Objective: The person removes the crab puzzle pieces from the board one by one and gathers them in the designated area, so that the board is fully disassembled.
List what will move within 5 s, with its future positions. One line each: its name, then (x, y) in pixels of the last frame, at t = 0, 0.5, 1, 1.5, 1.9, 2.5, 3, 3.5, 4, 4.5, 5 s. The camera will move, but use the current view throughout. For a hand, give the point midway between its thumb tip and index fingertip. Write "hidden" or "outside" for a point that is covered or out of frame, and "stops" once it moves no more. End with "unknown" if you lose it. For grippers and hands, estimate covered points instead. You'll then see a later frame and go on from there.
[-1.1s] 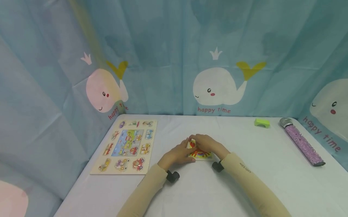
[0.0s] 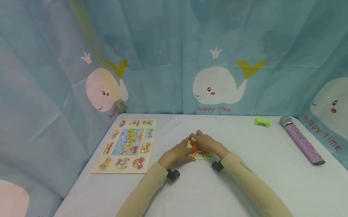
puzzle piece with red crab claw: (192, 143) (193, 143) (193, 143) (218, 134) (221, 136) stops
right hand: (189, 142) (189, 142) (190, 140) (217, 132) (220, 134) (219, 135) (197, 141) (194, 144) (194, 145) (196, 142) (198, 140)

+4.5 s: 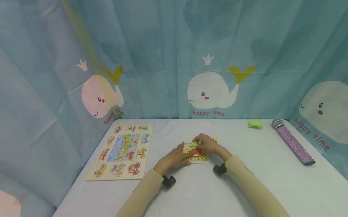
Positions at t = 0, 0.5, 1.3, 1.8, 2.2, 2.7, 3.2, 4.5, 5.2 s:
yellow puzzle piece with crab eyes: (195, 145) (195, 145) (217, 135) (224, 139) stops
right hand: (191, 145) (193, 143) (217, 133) (226, 137) (224, 138) (217, 136) (197, 148) (197, 146) (200, 140)

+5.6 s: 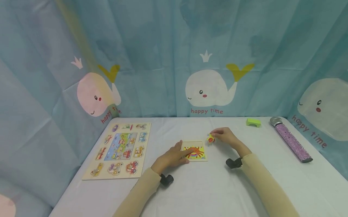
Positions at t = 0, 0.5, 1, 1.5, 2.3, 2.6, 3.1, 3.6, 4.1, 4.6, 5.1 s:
yellow puzzle piece with red claw: (210, 139) (232, 137) (234, 138) stops
right hand: (208, 135) (231, 133) (233, 135) (232, 134) (186, 147) stops

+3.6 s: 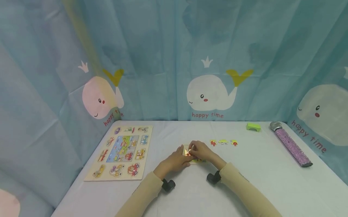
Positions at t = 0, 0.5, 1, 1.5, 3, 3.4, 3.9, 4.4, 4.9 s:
puzzle piece with crab side and legs: (188, 153) (188, 152) (188, 152) (188, 151) (216, 151) stops
right hand: (186, 152) (186, 152) (186, 151) (187, 151) (215, 149) (214, 149) (212, 148) (192, 150) (191, 151)

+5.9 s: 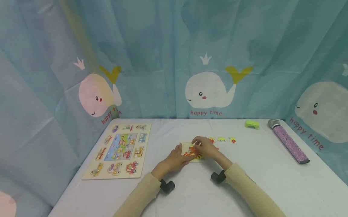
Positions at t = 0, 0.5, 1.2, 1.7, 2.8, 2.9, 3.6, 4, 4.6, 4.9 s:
orange crab body puzzle piece: (193, 149) (199, 146) (226, 149) stops
yellow puzzle piece with crab legs: (200, 151) (200, 151) (200, 151) (200, 151) (199, 151) (199, 151) (199, 151) (199, 150) (206, 146) (223, 145)
right hand: (190, 147) (197, 142) (225, 147) (225, 146) (194, 153) (194, 153) (196, 149) (198, 149) (203, 144) (219, 143)

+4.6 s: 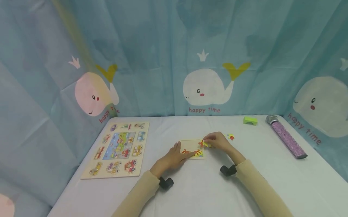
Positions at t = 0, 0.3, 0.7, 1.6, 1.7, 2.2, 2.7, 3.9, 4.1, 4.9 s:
yellow puzzle piece with crab legs: (204, 143) (221, 143) (236, 147) stops
corner puzzle piece with striped crab legs: hidden hidden hidden (185, 154) (185, 154) (184, 154) (184, 154) (186, 152) (190, 149) (214, 155)
right hand: (202, 141) (217, 141) (235, 143) (189, 149) (185, 150) (182, 153) (182, 153) (184, 152) (187, 149) (212, 153)

